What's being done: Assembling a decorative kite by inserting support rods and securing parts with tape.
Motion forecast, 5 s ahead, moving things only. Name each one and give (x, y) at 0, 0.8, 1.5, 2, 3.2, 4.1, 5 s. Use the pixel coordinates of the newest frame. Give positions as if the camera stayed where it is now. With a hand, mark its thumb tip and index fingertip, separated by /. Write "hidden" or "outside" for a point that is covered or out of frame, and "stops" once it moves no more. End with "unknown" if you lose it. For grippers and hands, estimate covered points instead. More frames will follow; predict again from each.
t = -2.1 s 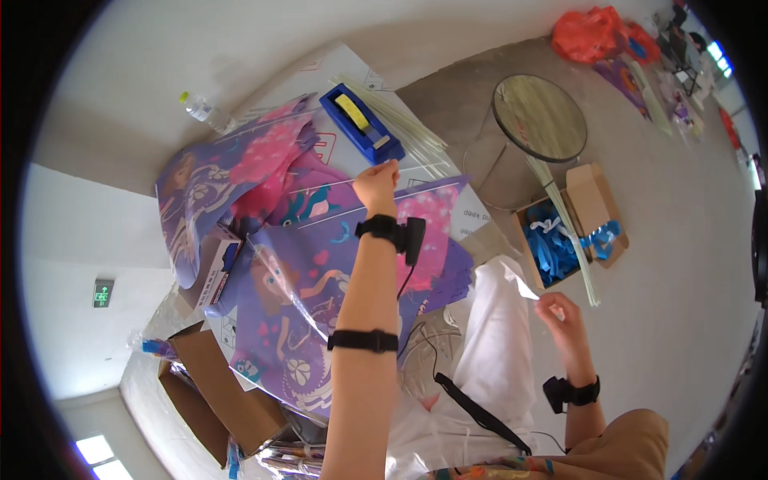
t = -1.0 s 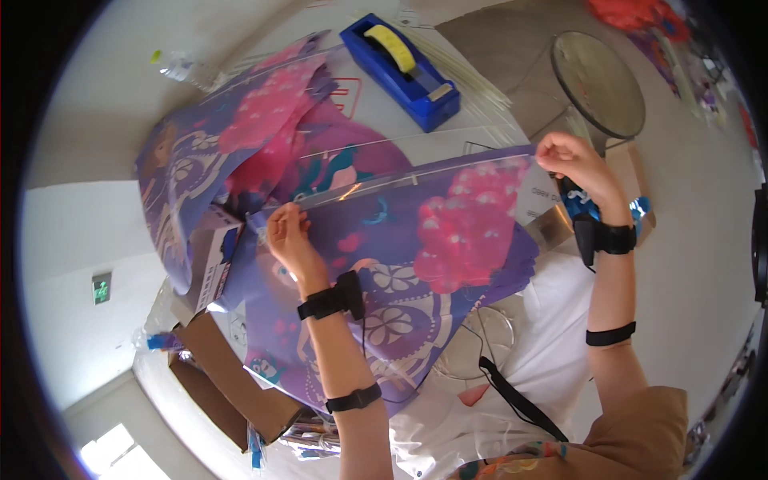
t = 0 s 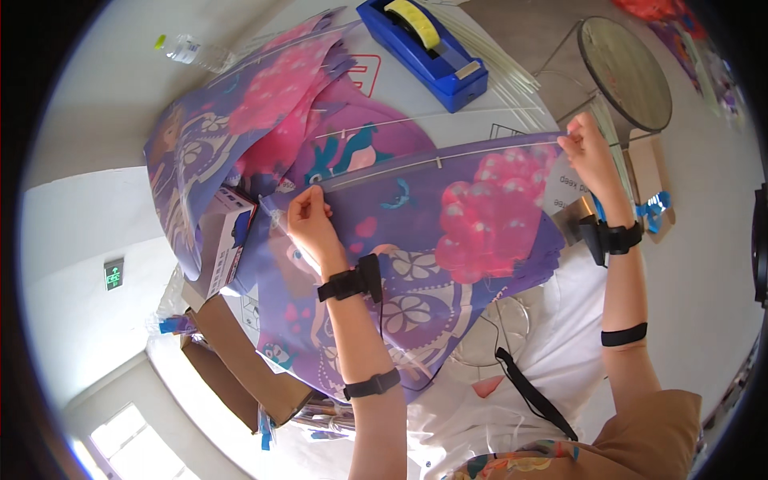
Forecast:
purple princess kite sheet: (396, 246) (396, 246) (396, 246) (396, 246) (396, 246) (409, 251) (386, 263)
thin white rod with connector: (437, 160) (437, 160) (437, 160) (437, 160) (433, 159) (440, 162) (439, 175)
left hand: (317, 186)/(316, 187) (319, 187)/(318, 190) (319, 186)/(317, 187) (323, 186)/(319, 187) (324, 183)/(320, 186) (417, 164)/(419, 163) (375, 212)/(354, 182)
right hand: (560, 139)/(571, 127) (559, 136)/(572, 128) (557, 135)/(570, 127) (567, 125)/(578, 122) (565, 146)/(556, 131) (468, 157)/(467, 161) (561, 160)/(566, 154)

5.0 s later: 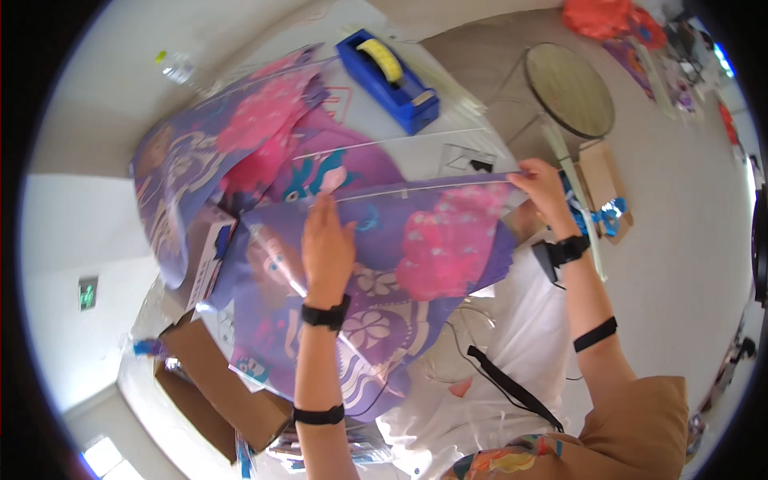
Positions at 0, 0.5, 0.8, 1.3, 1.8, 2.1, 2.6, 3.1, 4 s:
left hand: (349, 224)/(330, 197) (355, 219)/(316, 195) (365, 220)/(325, 197) (370, 219)/(330, 194) (370, 219)/(330, 194) (378, 213)/(351, 175) (419, 215)/(417, 183) (416, 216)/(424, 183) (421, 214)/(437, 183)
right hand: (513, 173)/(518, 167) (533, 184)/(536, 181) (492, 130)/(498, 111) (413, 81)/(420, 92) (438, 105)/(450, 119) (432, 105)/(433, 113) (449, 185)/(452, 181) (443, 194)/(455, 190) (442, 195)/(455, 190)

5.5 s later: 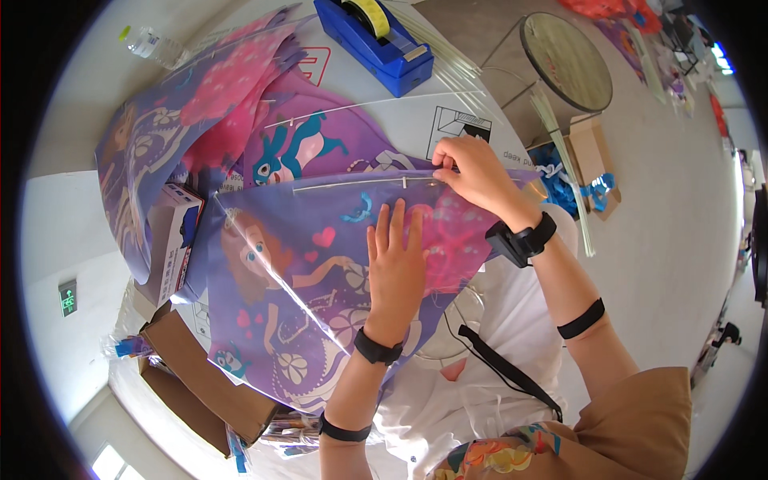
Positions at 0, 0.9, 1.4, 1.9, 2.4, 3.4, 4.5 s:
purple princess kite sheet: (342, 258) (358, 425) outside (376, 448) (365, 464) (430, 370) (439, 373)
thin white rod with connector: (403, 180) (451, 327) (436, 437) (438, 436) (439, 434) (526, 387) (507, 402)
left hand: (426, 251)/(418, 210) (470, 387)/(461, 377) (465, 457)/(462, 439) (386, 471)/(435, 440) (432, 470)/(444, 438) (452, 407)/(446, 405) (468, 415)/(476, 406)
right hand: (441, 171)/(444, 163) (539, 332)/(548, 330) (497, 468)/(498, 455) (454, 475)/(452, 479) (462, 469)/(470, 454) (534, 385)/(531, 376) (513, 411)/(518, 410)

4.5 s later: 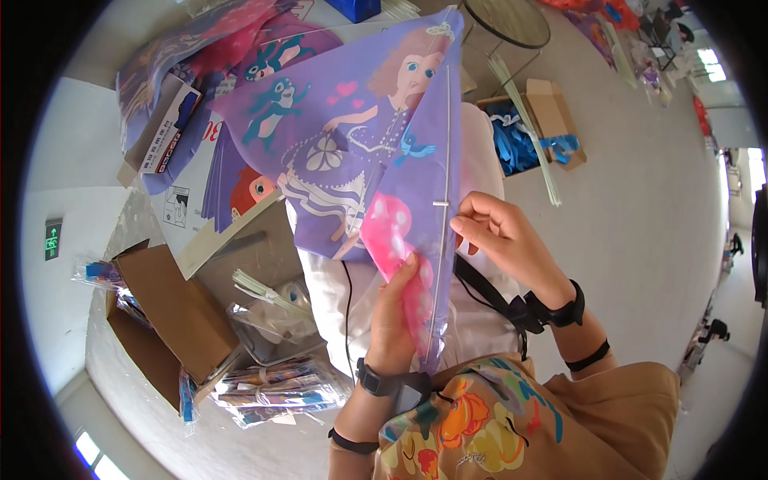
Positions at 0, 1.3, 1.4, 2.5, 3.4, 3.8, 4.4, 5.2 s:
purple princess kite sheet: (366, 162) (364, 118) (360, 112) (305, 114) (314, 121) stops
thin white rod with connector: (445, 210) (481, 84) (474, 82) (378, 29) stops
left hand: (409, 256)/(420, 256) (302, 133)/(286, 104) (301, 124)/(286, 96) (361, 69)/(352, 44) (352, 60)/(351, 38) (352, 60)/(347, 37) (351, 57)/(349, 32) (350, 59)/(355, 36)
right hand: (454, 220)/(463, 229) (518, 109)/(500, 86) (518, 103)/(498, 82) outside (378, 16)/(378, 23) (365, 41)/(377, 36) (366, 41)/(381, 39) (380, 41)/(377, 45)

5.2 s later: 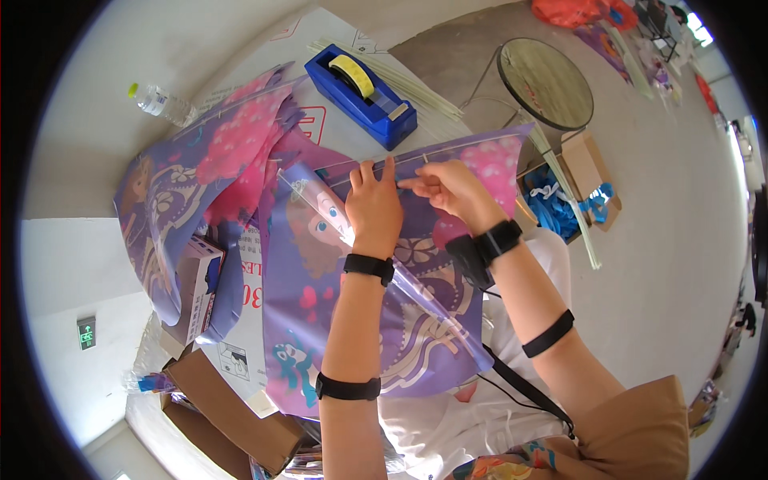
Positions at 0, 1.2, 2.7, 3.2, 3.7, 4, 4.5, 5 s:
purple princess kite sheet: (366, 266) (370, 264) (392, 269) (392, 256) stops
thin white rod with connector: (425, 156) (466, 159) (445, 182) (453, 168) (453, 168) (453, 168) hidden hidden
thin white rod with connector: hidden hidden hidden hidden hidden (461, 115) (337, 283) (271, 364)
left hand: (386, 193)/(386, 159) (334, 363)/(308, 344) (339, 341)/(307, 324) (339, 341)/(306, 322) (334, 345)/(301, 324) (337, 344)/(303, 324) (297, 364)/(272, 351) (258, 383)/(260, 369)
right hand: (419, 169)/(416, 173) (456, 274)/(459, 239) (364, 223)/(352, 205) (475, 161)/(491, 118) (478, 136)/(478, 121) (486, 129)/(483, 131) (454, 211)/(453, 212) (303, 294)/(302, 295)

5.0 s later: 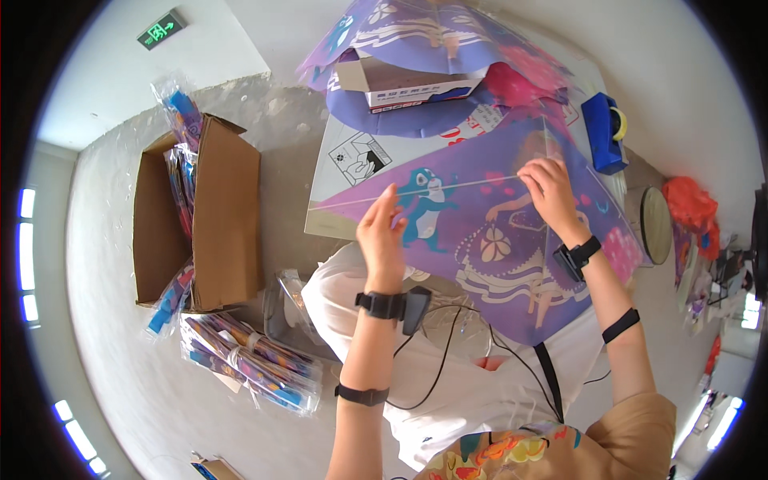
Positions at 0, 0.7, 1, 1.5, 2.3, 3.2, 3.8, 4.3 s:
thin white rod with connector: (422, 191) (423, 169) (428, 169) (419, 171) stops
left hand: (389, 192)/(396, 186) (422, 210)/(401, 177) stops
right hand: (526, 175)/(526, 175) (501, 139)/(500, 137) (504, 140)/(502, 138) (465, 165)/(456, 150) (444, 165)/(444, 160) (435, 168)/(435, 161) stops

